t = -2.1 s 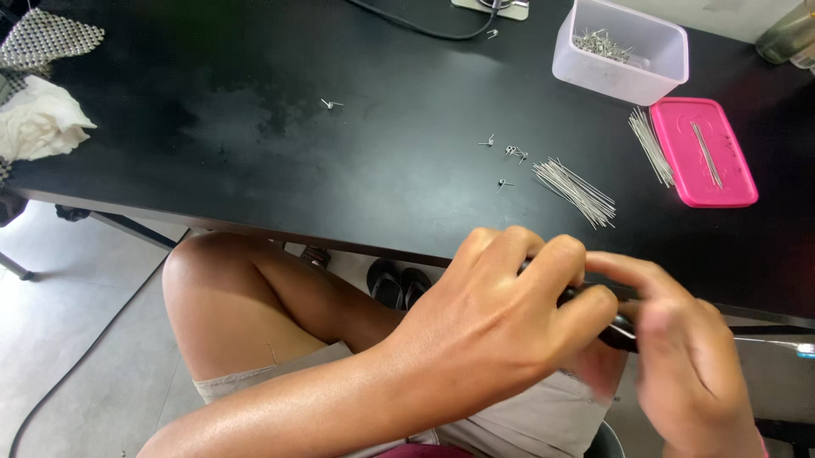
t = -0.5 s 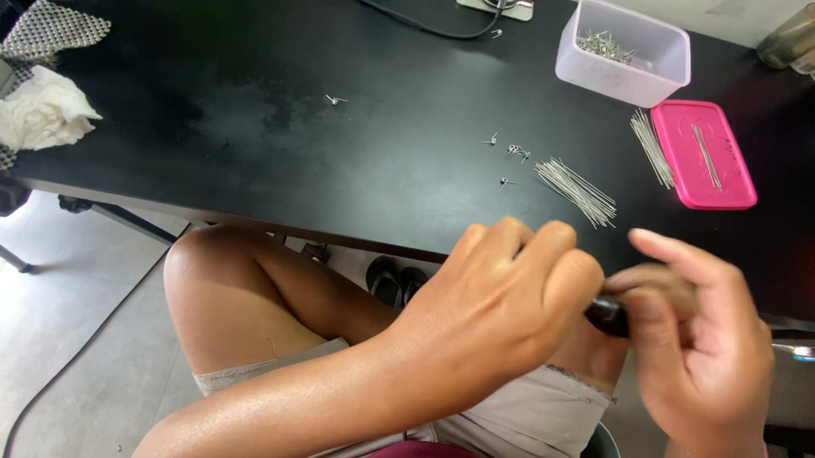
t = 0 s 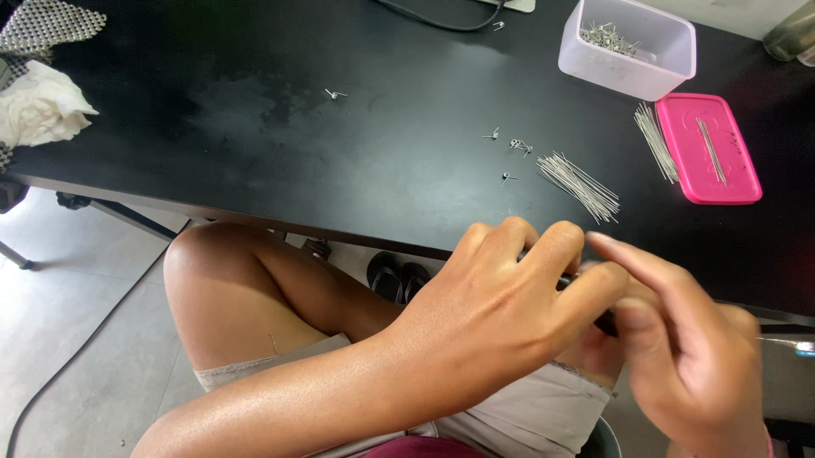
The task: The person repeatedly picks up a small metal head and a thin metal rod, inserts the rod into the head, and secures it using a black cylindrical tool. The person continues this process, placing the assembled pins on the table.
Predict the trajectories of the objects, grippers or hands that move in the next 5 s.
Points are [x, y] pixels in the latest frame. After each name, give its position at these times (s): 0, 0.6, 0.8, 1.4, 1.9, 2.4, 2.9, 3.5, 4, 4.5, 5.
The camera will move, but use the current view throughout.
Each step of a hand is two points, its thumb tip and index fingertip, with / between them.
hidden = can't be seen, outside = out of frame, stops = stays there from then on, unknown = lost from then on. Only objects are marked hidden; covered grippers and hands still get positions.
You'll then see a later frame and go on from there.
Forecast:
black coiling tool with metal shaft: [560, 281] [557, 279] [556, 278] [536, 263] [523, 261] [487, 151] [556, 169] [594, 320] [598, 316] [591, 308] [570, 275]
black cylindrical winding cap: [607, 322] [604, 305] [617, 323] [661, 334] [672, 252] [620, 217] [678, 275] hidden hidden hidden [663, 297]
thin metal wire piece: hidden hidden hidden hidden [556, 257] hidden hidden [509, 147] stops
thin metal wire piece: hidden hidden hidden hidden hidden [574, 179] [599, 231] [637, 339] [644, 344] [611, 333] [622, 236]
left hand: [563, 269]/[581, 281] [552, 272]/[550, 297] [589, 276]/[571, 291] [627, 313]/[633, 312] [549, 285]/[535, 245] [504, 162]/[478, 138] [572, 197]/[563, 209] [589, 282]/[581, 288] [588, 285]/[576, 287] [602, 315]/[639, 317] [589, 299]/[602, 270]
right hand: [632, 300]/[609, 244] [628, 297]/[659, 248] [652, 276]/[616, 245] [686, 272]/[577, 257] [648, 263]/[637, 242] [597, 184]/[601, 194] [643, 238]/[633, 250] [672, 356]/[591, 320] [644, 359]/[652, 354] [671, 358]/[668, 337] [670, 315]/[684, 273]

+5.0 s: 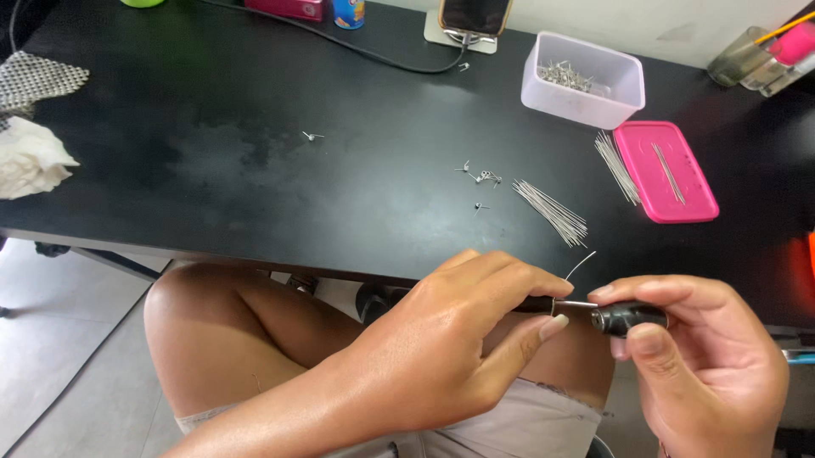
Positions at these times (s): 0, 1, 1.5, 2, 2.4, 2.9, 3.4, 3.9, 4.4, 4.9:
black coiling tool with metal shaft: [536, 304] [534, 302] [534, 287] [552, 305] [540, 302] [527, 297] [528, 302] [526, 307] [538, 312] [527, 308]
black cylindrical winding cap: [629, 318] [592, 314] [593, 307] [585, 315] [596, 341] [587, 325] [588, 340] [582, 340] [574, 322] [581, 342]
thin metal wire piece: [579, 266] [578, 321] [577, 345] [594, 272] [591, 283] [588, 296] [579, 294] [571, 292] [562, 290] hidden
left hand: [554, 326]/[565, 297] [534, 317]/[547, 322] [535, 284]/[538, 289] [540, 295]/[555, 287] [598, 321]/[546, 314] [521, 291]/[542, 298] [560, 305]/[533, 313] [529, 299]/[538, 313] [505, 298]/[533, 290] [528, 296]/[526, 319]
right hand: [636, 336]/[647, 294] [609, 293]/[606, 328] [615, 320]/[577, 266] [571, 326]/[601, 310] [618, 289]/[576, 278] [594, 333]/[588, 281] [617, 296]/[593, 265] [601, 311]/[567, 263] [557, 338]/[593, 321] [606, 340]/[574, 284]

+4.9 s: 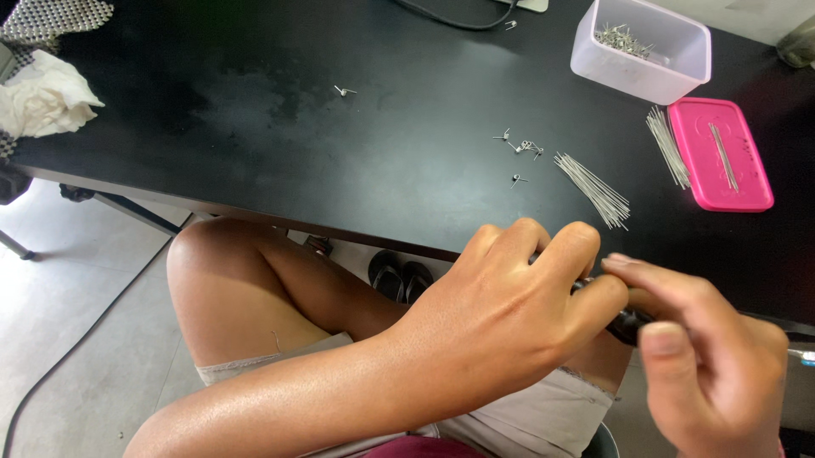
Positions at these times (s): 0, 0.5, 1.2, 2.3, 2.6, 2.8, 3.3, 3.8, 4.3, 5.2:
black coiling tool with metal shaft: [576, 286] [561, 276] [569, 282] [513, 157] [507, 155] [557, 149] [581, 264] [603, 328] [608, 332] [584, 286]
black cylindrical winding cap: [627, 327] [622, 311] [608, 325] [634, 216] [637, 212] [651, 266] [674, 332] [693, 382] [686, 391] [666, 307]
thin metal wire piece: hidden hidden hidden hidden [592, 159] [578, 214] [606, 274] [638, 341] [648, 343] [637, 246]
left hand: [577, 274]/[574, 298] [549, 277]/[560, 292] [581, 270]/[566, 296] [519, 186]/[497, 135] [524, 169]/[500, 146] [576, 188]/[572, 184] [584, 259]/[583, 248] [594, 296]/[589, 300] [604, 318]/[599, 309] [603, 314]/[616, 283]
right hand: [660, 327]/[622, 265] [631, 324]/[633, 270] [628, 307]/[609, 266] [590, 194]/[609, 189] [616, 179]/[622, 191] [601, 228]/[599, 247] [719, 273]/[702, 301] [685, 334]/[705, 359] [695, 343]/[712, 373] [687, 306]/[676, 271]

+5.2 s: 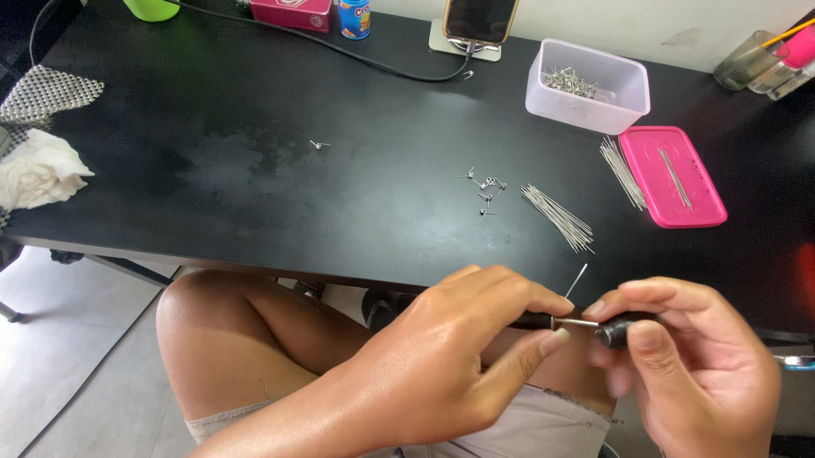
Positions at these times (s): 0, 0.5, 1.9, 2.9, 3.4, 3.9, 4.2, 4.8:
black coiling tool with metal shaft: [535, 321] [532, 326] [533, 306] [550, 318] [543, 314] [535, 310] [526, 294] [540, 308]
black cylindrical winding cap: [624, 331] [612, 334] [611, 327] [588, 326] [591, 341] [588, 342] [573, 325] [590, 335]
thin metal wire piece: [576, 281] [569, 285] [564, 384] [586, 284] [586, 305] [586, 326] hidden hidden
left hand: [553, 345]/[563, 316] [554, 343]/[559, 321] [547, 312]/[567, 309] [527, 315]/[543, 312] [542, 299]/[530, 322] [542, 297]/[538, 324] [517, 301]/[525, 319] [535, 295]/[532, 324]
right hand: [640, 329]/[630, 295] [628, 331]/[615, 326] [599, 340]/[618, 314] [585, 339]/[594, 303] [611, 288]/[577, 276] [605, 312]/[563, 277] [578, 348]/[586, 328] [594, 328]/[580, 291]

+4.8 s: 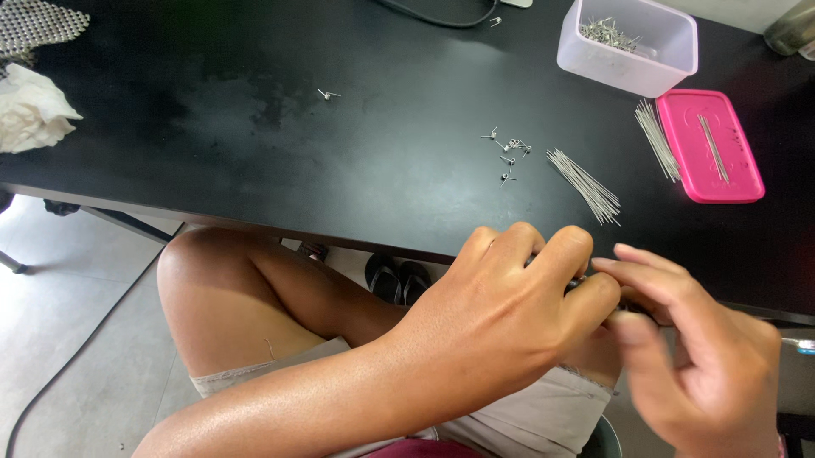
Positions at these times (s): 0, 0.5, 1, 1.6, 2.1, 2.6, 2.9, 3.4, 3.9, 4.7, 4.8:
black coiling tool with metal shaft: [572, 284] [562, 278] [571, 287] [565, 279] [531, 255] [524, 251] [515, 211] [506, 172] [521, 134] [587, 277] [584, 280]
black cylindrical winding cap: [619, 314] [626, 313] [626, 329] [623, 314] [626, 324] [653, 324] [628, 319] [636, 216] [647, 213] [669, 324] [668, 329]
thin metal wire piece: hidden hidden hidden hidden hidden hidden [619, 305] hidden hidden [510, 167] [510, 167]
left hand: [567, 270]/[562, 301] [560, 286]/[571, 293] [655, 344]/[586, 291] [562, 271]/[565, 294] [595, 279]/[569, 302] [654, 304]/[682, 279] [635, 336]/[637, 288] [513, 195]/[490, 155] [543, 171]/[540, 122] [570, 242]/[566, 249] [569, 245]/[566, 249]
right hand: [624, 307]/[611, 266] [613, 323]/[628, 282] [665, 275]/[610, 259] [646, 323]/[621, 245] [673, 281]/[634, 242] [681, 262]/[581, 243] [635, 309]/[645, 236] [593, 200]/[611, 177] [603, 183]/[608, 199] [678, 284]/[651, 309] [688, 289]/[668, 312]

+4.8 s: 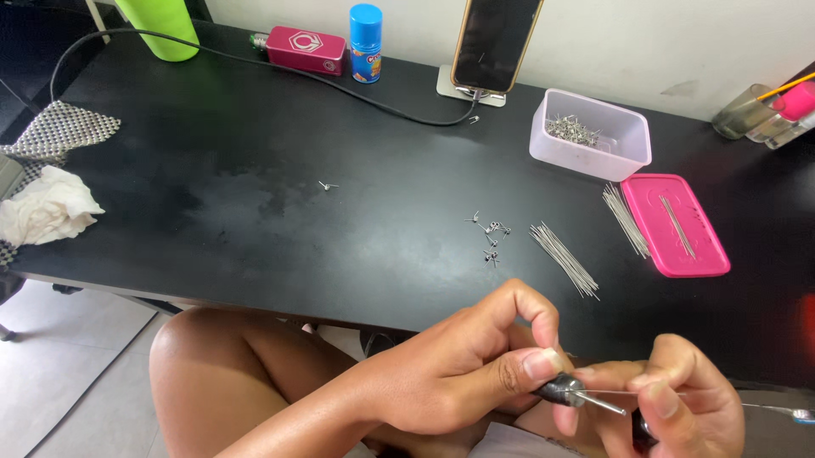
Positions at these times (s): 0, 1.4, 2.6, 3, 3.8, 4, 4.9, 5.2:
black coiling tool with metal shaft: [560, 388] [546, 302] [513, 262] [534, 271] [542, 293] [546, 301] [547, 304] [548, 313]
black cylindrical winding cap: [643, 430] [621, 313] [592, 319] [593, 308] [600, 329] [595, 343] [617, 341] [610, 350]
thin metal wire piece: [609, 392] [582, 271] [580, 345] [599, 256] [604, 311] [605, 321] hidden hidden
left hand: [544, 357]/[544, 355] [569, 318]/[574, 296] [549, 268]/[540, 296] [558, 288]/[541, 293] [560, 290]/[550, 301] [562, 294]/[547, 317] [541, 286]/[540, 327] [552, 295]/[554, 321]
right hand: [655, 392]/[643, 411] [624, 317]/[617, 305] [583, 259]/[593, 357] [591, 320]/[601, 298] [601, 316]/[574, 279] [617, 311]/[555, 286] [592, 333]/[582, 288] [660, 336]/[568, 284]

